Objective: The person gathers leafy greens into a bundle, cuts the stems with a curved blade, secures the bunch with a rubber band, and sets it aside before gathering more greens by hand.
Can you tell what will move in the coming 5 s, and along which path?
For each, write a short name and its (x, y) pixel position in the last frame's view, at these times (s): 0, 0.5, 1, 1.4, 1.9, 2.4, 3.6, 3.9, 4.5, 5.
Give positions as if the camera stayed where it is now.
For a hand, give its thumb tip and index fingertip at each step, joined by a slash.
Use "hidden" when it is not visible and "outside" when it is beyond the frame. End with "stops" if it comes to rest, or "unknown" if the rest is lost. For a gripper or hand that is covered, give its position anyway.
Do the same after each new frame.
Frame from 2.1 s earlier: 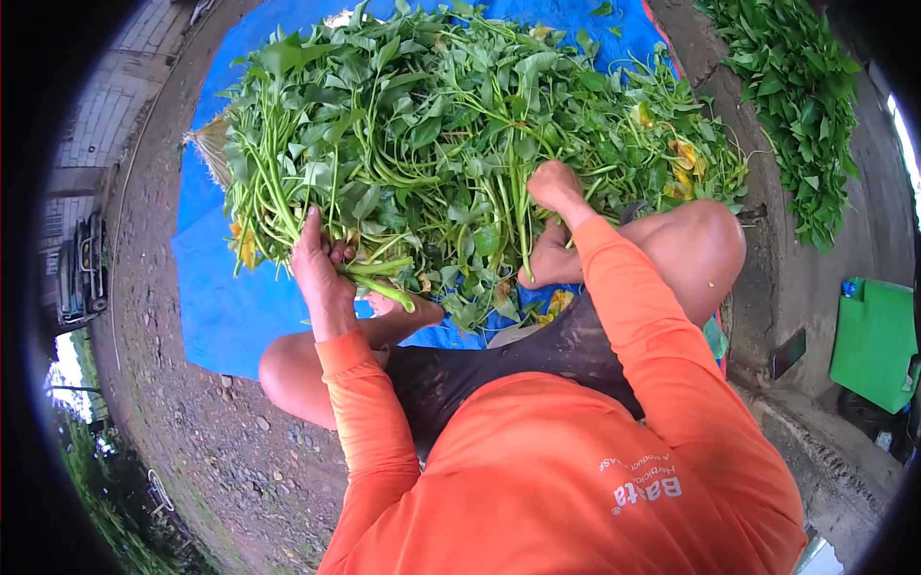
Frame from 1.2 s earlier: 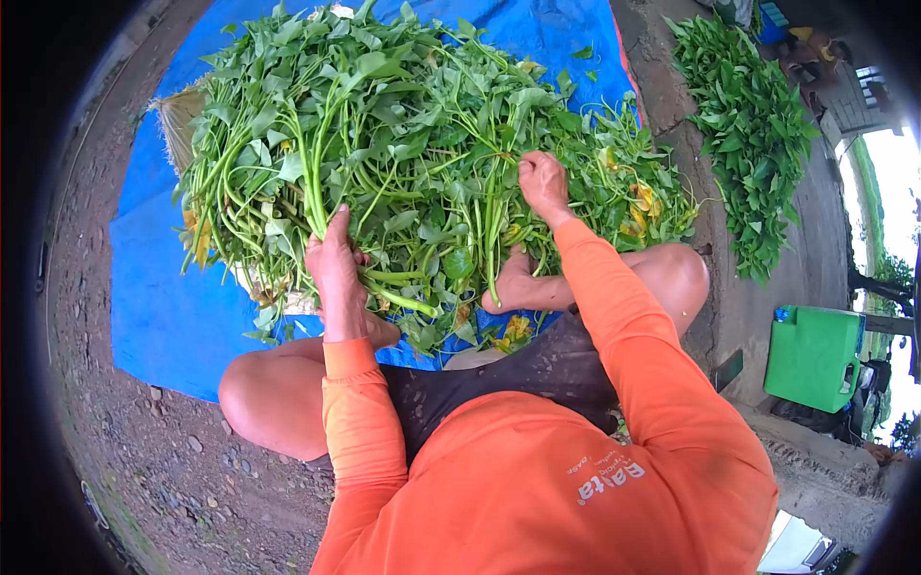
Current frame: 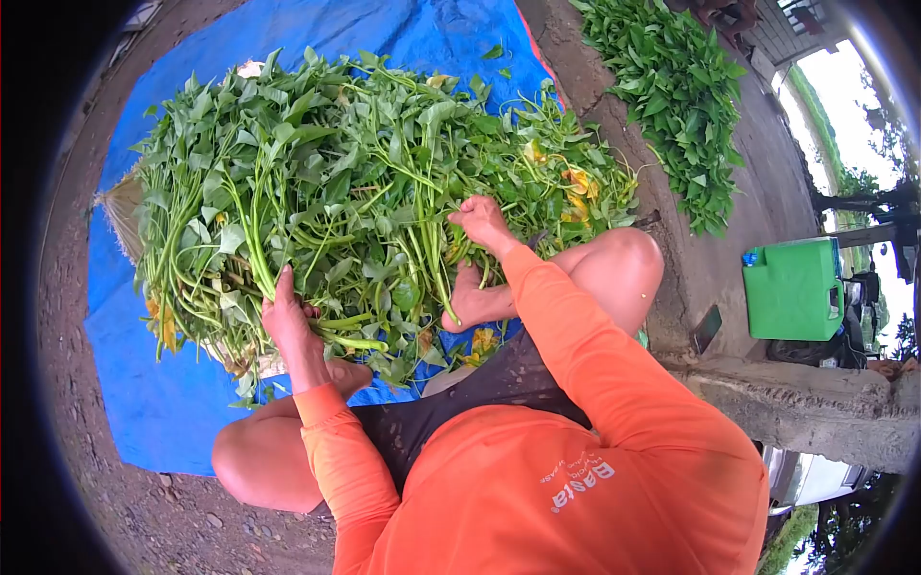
bunch of water spinach: (262, 263) (262, 275) (292, 276) (335, 277) (325, 263) (299, 248) (300, 253) (328, 262) (324, 267) (295, 269)
water spinach stem: (420, 178) (420, 173) (370, 165) hidden hidden hidden hidden hidden hidden hidden
water spinach stem: hidden hidden hidden hidden hidden (434, 201) (405, 139) (358, 208) hidden hidden
left hand: (289, 260)/(287, 279) (284, 273)/(287, 283) (315, 274)/(318, 290) (364, 280)/(372, 291) (348, 260)/(357, 280) (327, 243)/(330, 258) (330, 251)/(333, 262) (355, 255)/(360, 268) (353, 261)/(355, 269) (322, 254)/(326, 263)
right hand: (450, 217)/(463, 216) (473, 192)/(469, 195) (400, 219)/(397, 205) (371, 297)/(371, 295) (382, 290)/(387, 296) (443, 216)/(436, 213) (422, 178)/(426, 164) (384, 239)/(382, 216) (387, 285)/(384, 283) (409, 333)/(419, 330)

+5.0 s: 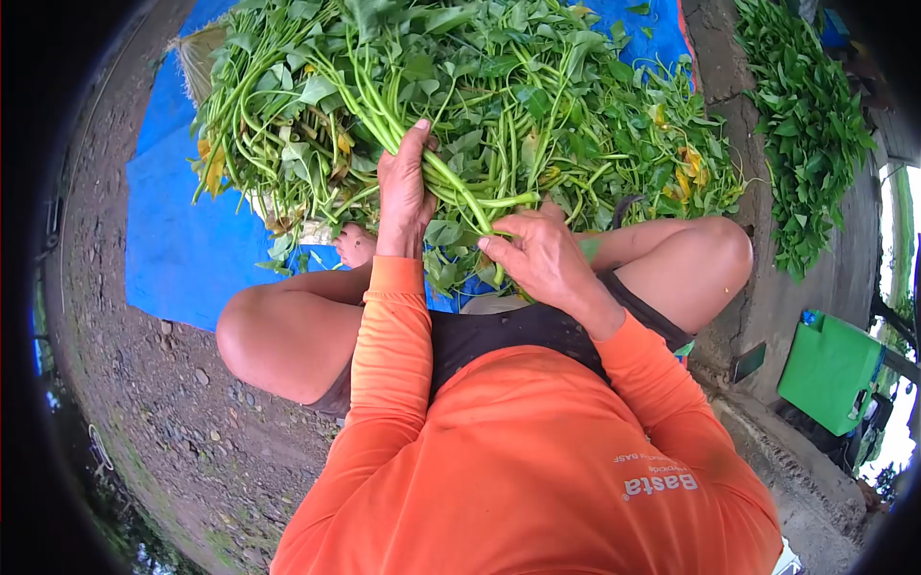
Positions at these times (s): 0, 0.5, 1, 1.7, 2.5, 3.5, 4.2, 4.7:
bunch of water spinach: (389, 129) (368, 126) (368, 107) (362, 106) (389, 119) (423, 163) (397, 160) (369, 145)
water spinach stem: hidden (551, 143) (551, 143) (545, 131) (584, 80) hidden hidden hidden
left hand: (424, 124)/(424, 136) (396, 121)/(397, 138) (358, 123)/(367, 147) (383, 112)/(382, 128) (434, 127)/(427, 135) (451, 170)/(459, 184) (430, 167)/(435, 175) (404, 144)/(412, 159)
right hand: (495, 239)/(504, 240) (493, 299)/(508, 301) (557, 176)/(548, 157) (543, 150)/(542, 153) (572, 102)/(583, 84) (460, 186)/(455, 185) (437, 80)/(444, 76) (500, 213)/(485, 218)

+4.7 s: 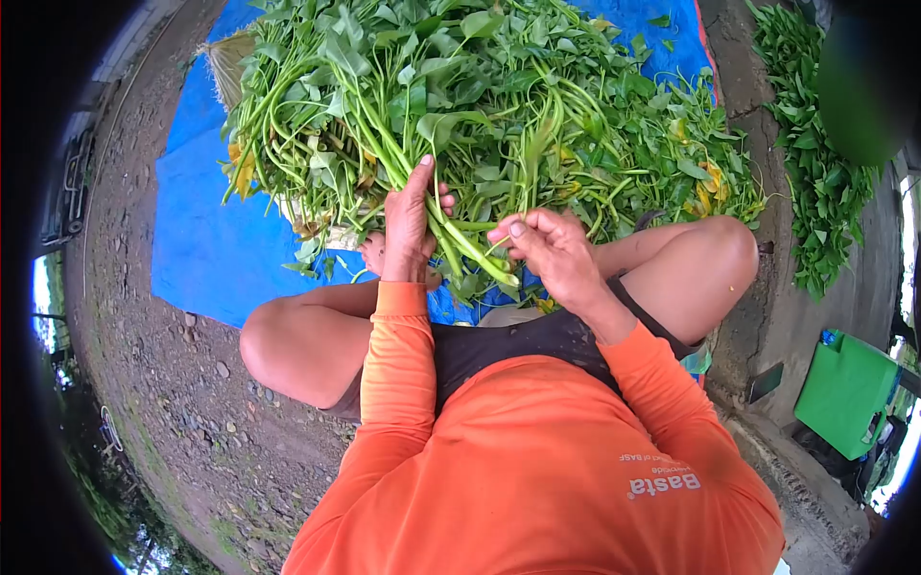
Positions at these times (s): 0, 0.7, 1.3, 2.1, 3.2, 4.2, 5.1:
bunch of water spinach: (391, 158) (378, 145) (407, 150) (369, 118) (296, 12) (292, 9) (272, 6)
loose clump of leafy greens: hidden hidden hidden hidden (629, 93) (623, 81) (603, 90)
left hand: (425, 158)/(433, 172) (419, 145)/(420, 167) (452, 155)/(454, 163) (409, 114)/(412, 132) (306, 32)/(304, 54) (305, 27)/(299, 51) (286, 24)/(286, 49)
right hand: (513, 226)/(500, 231) (638, 160)/(639, 145) (450, 152)/(447, 163) (702, 146)/(711, 131) (644, 82)/(649, 89) (620, 104)/(619, 98) (598, 103)/(606, 94)

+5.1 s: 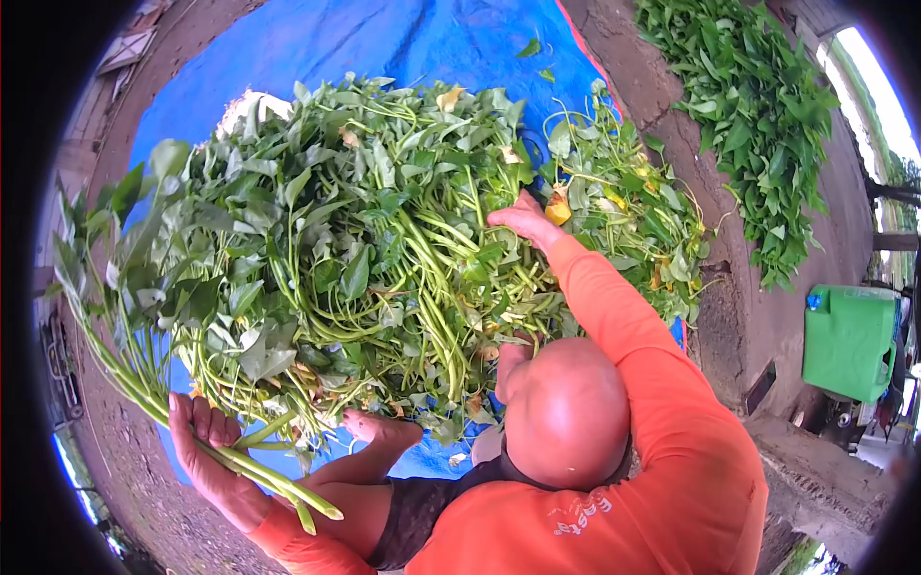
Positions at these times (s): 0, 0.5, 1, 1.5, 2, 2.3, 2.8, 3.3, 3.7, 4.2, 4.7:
bunch of water spinach: (144, 388) (147, 464) (166, 525) (176, 521) (202, 473) (211, 466) (251, 434) (322, 402) (303, 419) (292, 416) (298, 420)
water spinach stem: hidden hidden hidden hidden (390, 229) (383, 261) (374, 299) hidden hidden hidden hidden
water spinach stem: hidden hidden hidden hidden hidden hidden hidden hidden hidden (370, 236) (339, 272)
loose clump of leafy greens: (492, 187) (479, 117) (364, 241) (384, 266) hidden hidden hidden hidden hidden hidden hidden
left hand: (167, 397)/(186, 421) (162, 461)/(179, 470) (171, 515)/(183, 519) (180, 508)/(191, 510) (219, 462)/(235, 469) (228, 455)/(241, 461) (278, 425)/(293, 434) (330, 401)/(357, 390) (332, 415)/(340, 418) stops
right hand: (489, 219)/(497, 193) (498, 138)/(510, 93) (295, 269)/(296, 171) (530, 220)/(537, 193) (380, 269)/(392, 261) (386, 274)/(390, 267) (435, 362)/(433, 338) (371, 420)/(368, 403) (403, 327)/(402, 322) (379, 263)/(387, 250) (415, 344)/(413, 309)

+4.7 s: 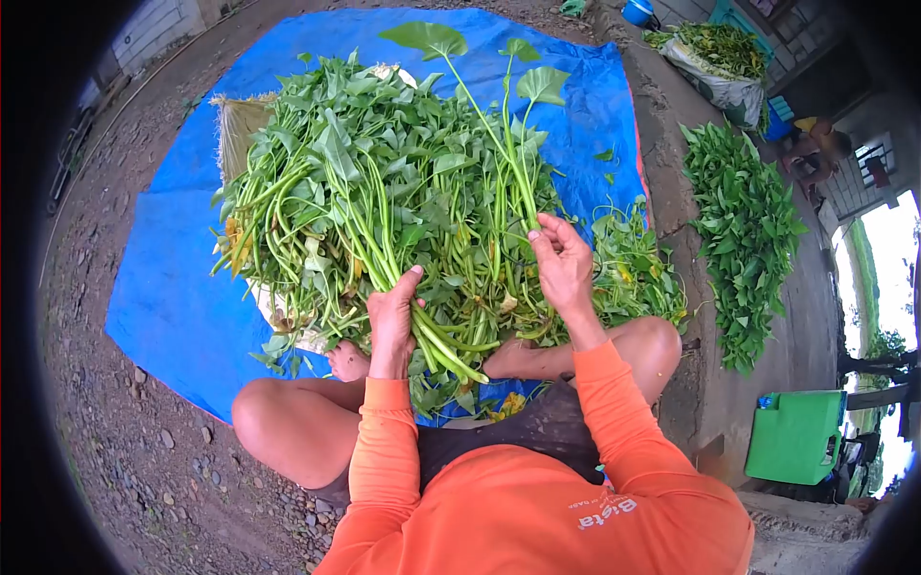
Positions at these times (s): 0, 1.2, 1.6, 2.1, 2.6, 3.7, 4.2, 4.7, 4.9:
bunch of water spinach: (383, 262) (406, 281) (394, 287) (388, 272) (334, 256) (363, 253) (383, 239) (380, 240) (383, 247)
water spinach stem: hidden hidden hidden hidden hidden hidden (534, 186) (570, 207) (562, 221)
left hand: (417, 268)/(417, 279) (419, 286)/(426, 293) (422, 293)/(424, 301) (413, 284)/(410, 296) (359, 253)/(360, 270) (393, 253)/(391, 266) (415, 251)/(407, 265) stops
right hand: (534, 236)/(539, 219) (438, 306)/(435, 293) (469, 294)/(464, 284) (467, 344)/(458, 329) (550, 321)/(548, 319) (672, 169)/(659, 169) (528, 199)/(530, 201) (568, 214)/(564, 202) (571, 218)/(549, 212)

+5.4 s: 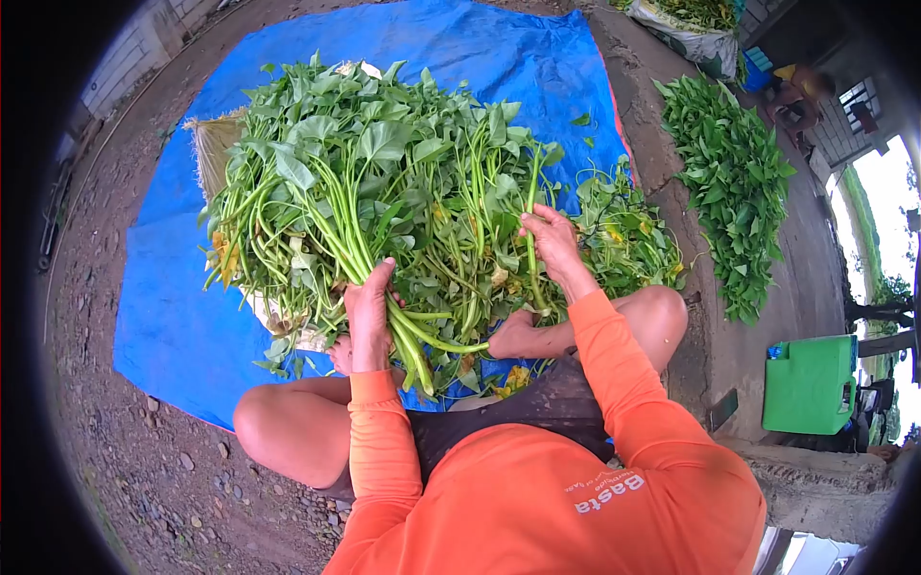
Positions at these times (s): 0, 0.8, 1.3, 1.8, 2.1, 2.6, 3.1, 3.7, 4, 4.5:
bunch of water spinach: (355, 254) (401, 262) (364, 257) (364, 250) (366, 251) (353, 254) (369, 249) (377, 250) (394, 258) (391, 270)
water spinach stem: hidden hidden hidden (480, 203) (478, 201) (500, 207) (527, 213) (459, 196) hidden hidden
left hand: (389, 261)/(386, 272) (418, 271)/(428, 275) (396, 260)/(395, 269) (397, 256)/(396, 266) (394, 255)/(394, 265) (383, 263)/(381, 274) (400, 256)/(394, 266) (411, 262)/(406, 268) (404, 269)/(423, 274) (423, 285)/(421, 292)
right hand: (523, 214)/(528, 205) (437, 299)/(435, 294) (430, 278)/(431, 281) (488, 228)/(493, 229) (482, 231)/(490, 228) (503, 234)/(507, 215) (535, 228)/(531, 218) (474, 247)/(476, 228) (431, 296)/(427, 283) (425, 316)/(424, 313)

